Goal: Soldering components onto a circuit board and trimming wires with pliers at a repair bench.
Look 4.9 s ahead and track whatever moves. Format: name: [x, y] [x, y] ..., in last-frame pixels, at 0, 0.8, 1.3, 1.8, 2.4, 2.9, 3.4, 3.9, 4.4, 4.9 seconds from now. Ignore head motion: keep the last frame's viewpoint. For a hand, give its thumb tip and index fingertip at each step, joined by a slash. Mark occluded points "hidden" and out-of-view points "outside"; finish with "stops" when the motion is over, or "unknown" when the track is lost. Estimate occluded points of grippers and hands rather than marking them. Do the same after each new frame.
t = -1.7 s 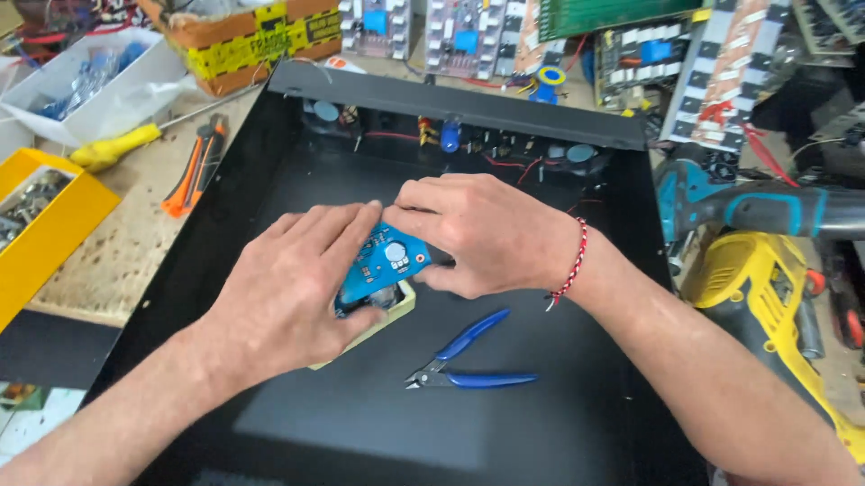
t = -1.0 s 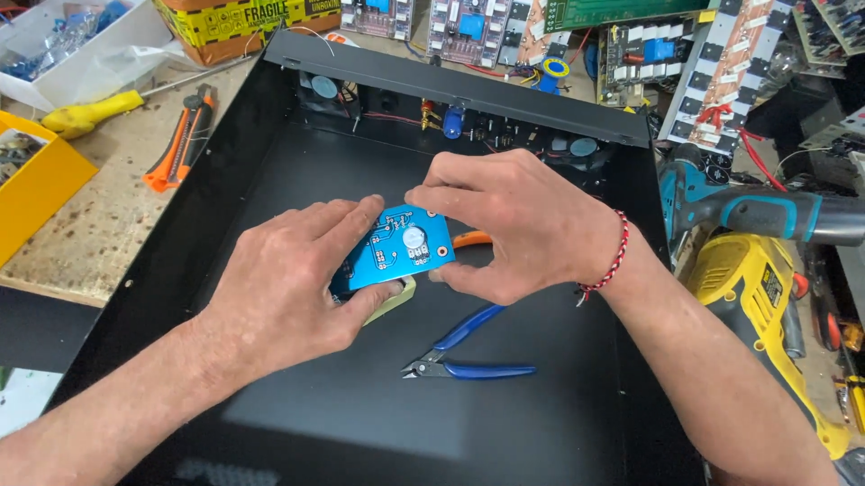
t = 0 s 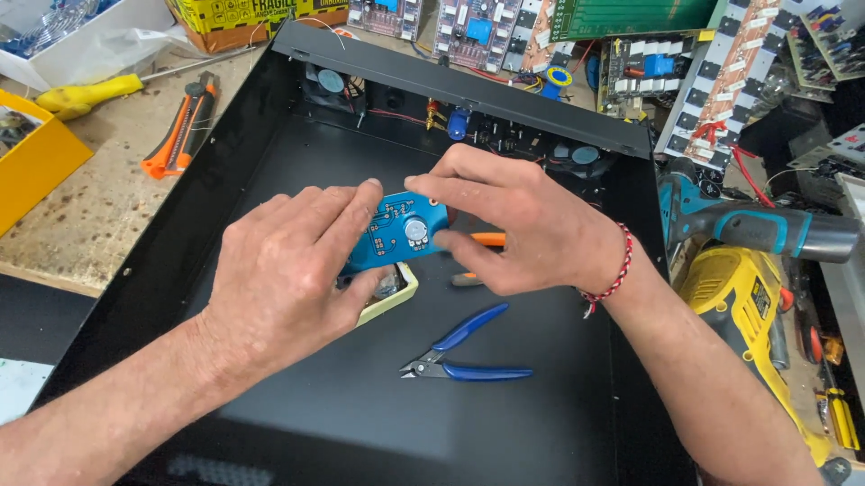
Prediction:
blue circuit board with two potentiometers: [376, 236] [368, 224] [374, 219] [389, 237] [362, 228] [364, 214] [366, 220] [365, 214] [374, 172] [387, 198]
left hand: [386, 264]/[372, 188] [378, 250]/[360, 175] [390, 252]/[360, 173] [379, 258]/[383, 178] [395, 275]/[375, 179] [394, 274]/[357, 131] [394, 278]/[369, 157] [387, 270]/[365, 150] [353, 212]/[278, 81] [382, 210]/[374, 145]
right hand: [438, 231]/[407, 192] [446, 221]/[414, 158] [439, 246]/[416, 153] [397, 287]/[399, 189] [398, 248]/[402, 142] [422, 232]/[417, 156] [426, 222]/[421, 160] [431, 212]/[424, 155] [442, 193]/[446, 133] [450, 212]/[426, 159]

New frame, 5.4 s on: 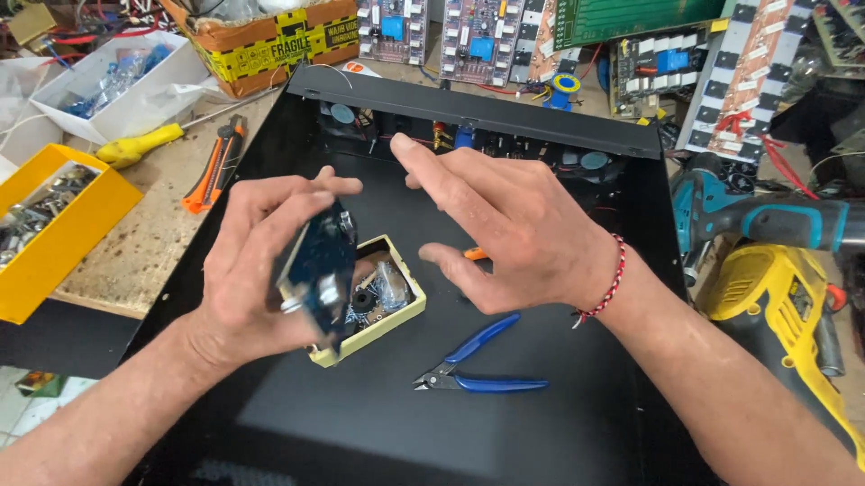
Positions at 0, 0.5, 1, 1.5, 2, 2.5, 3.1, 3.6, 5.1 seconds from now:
blue circuit board with two potentiometers: [322, 270] [333, 292] [319, 269] [319, 269] [315, 273] [311, 278] [323, 278] [366, 225] [356, 216]
left hand: [366, 260]/[329, 194] [384, 312]/[341, 229] [377, 313]/[349, 202] [383, 309]/[358, 205] [383, 310]/[359, 203] [364, 315]/[329, 191] [374, 313]/[331, 192] [352, 241]/[355, 172] [373, 249]/[335, 176]
right hand: [420, 240]/[407, 154] [410, 244]/[390, 192] [401, 266]/[392, 197] [402, 262]/[393, 198] [397, 277]/[398, 199] [399, 273]/[397, 199] [404, 267]/[401, 198] [453, 187]/[431, 169] [401, 245]/[402, 186]

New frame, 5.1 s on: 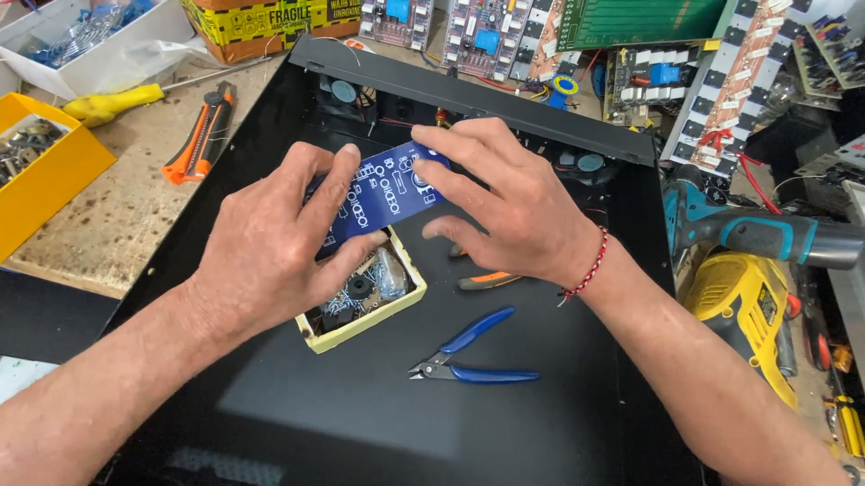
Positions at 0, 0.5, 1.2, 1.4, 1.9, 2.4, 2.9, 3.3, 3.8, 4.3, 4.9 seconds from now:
blue circuit board with two potentiometers: [369, 197] [377, 204] [372, 197] [369, 197] [376, 211] [371, 221] [379, 216] [377, 212] [374, 207] [380, 214] [371, 212]
left hand: [380, 233]/[351, 153] [384, 245]/[357, 157] [384, 229]/[352, 153] [386, 228]/[349, 154] [386, 229]/[360, 176] [379, 235]/[356, 189] [383, 233]/[364, 185] [383, 229]/[358, 179] [386, 228]/[356, 171] [391, 240]/[359, 180] [387, 233]/[353, 173]
right hand: [415, 230]/[423, 168] [421, 223]/[432, 183] [412, 234]/[422, 170] [413, 210]/[430, 147] [421, 184]/[440, 175] [424, 186]/[430, 192] [429, 193]/[431, 186] [427, 191]/[436, 181] [447, 191]/[438, 166] [439, 188]/[427, 200] [434, 180]/[439, 173]

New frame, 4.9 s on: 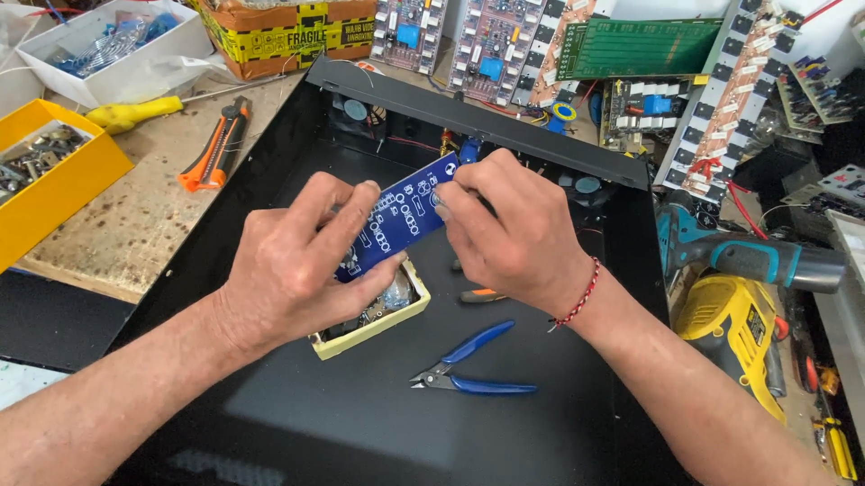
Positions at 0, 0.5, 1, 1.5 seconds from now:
blue circuit board with two potentiometers: [384, 224] [404, 236] [428, 306] outside
left hand: [397, 245]/[369, 188] [406, 259]/[401, 205] unknown
right hand: [444, 196]/[449, 190] [457, 193]/[474, 184] [457, 300]/[458, 294] outside

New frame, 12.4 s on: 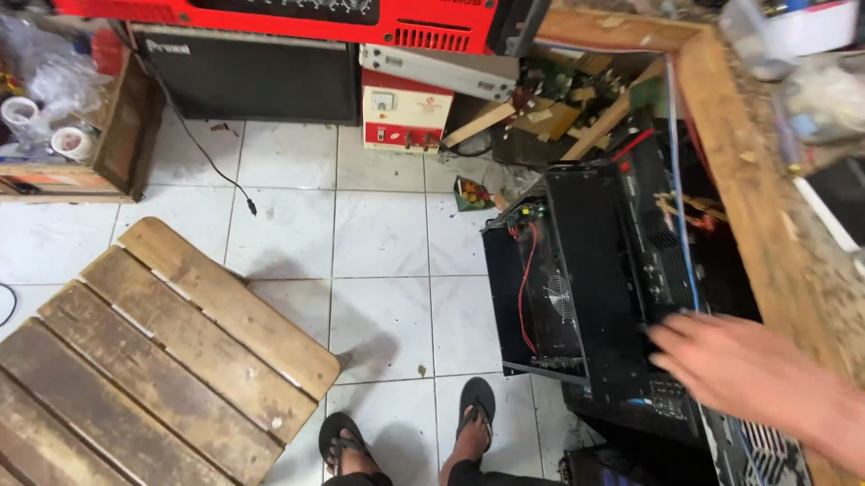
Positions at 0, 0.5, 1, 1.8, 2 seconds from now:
right hand: [652, 364]/[659, 347] [717, 372]/[726, 367] outside [708, 384]/[697, 382] [739, 346]/[749, 359]

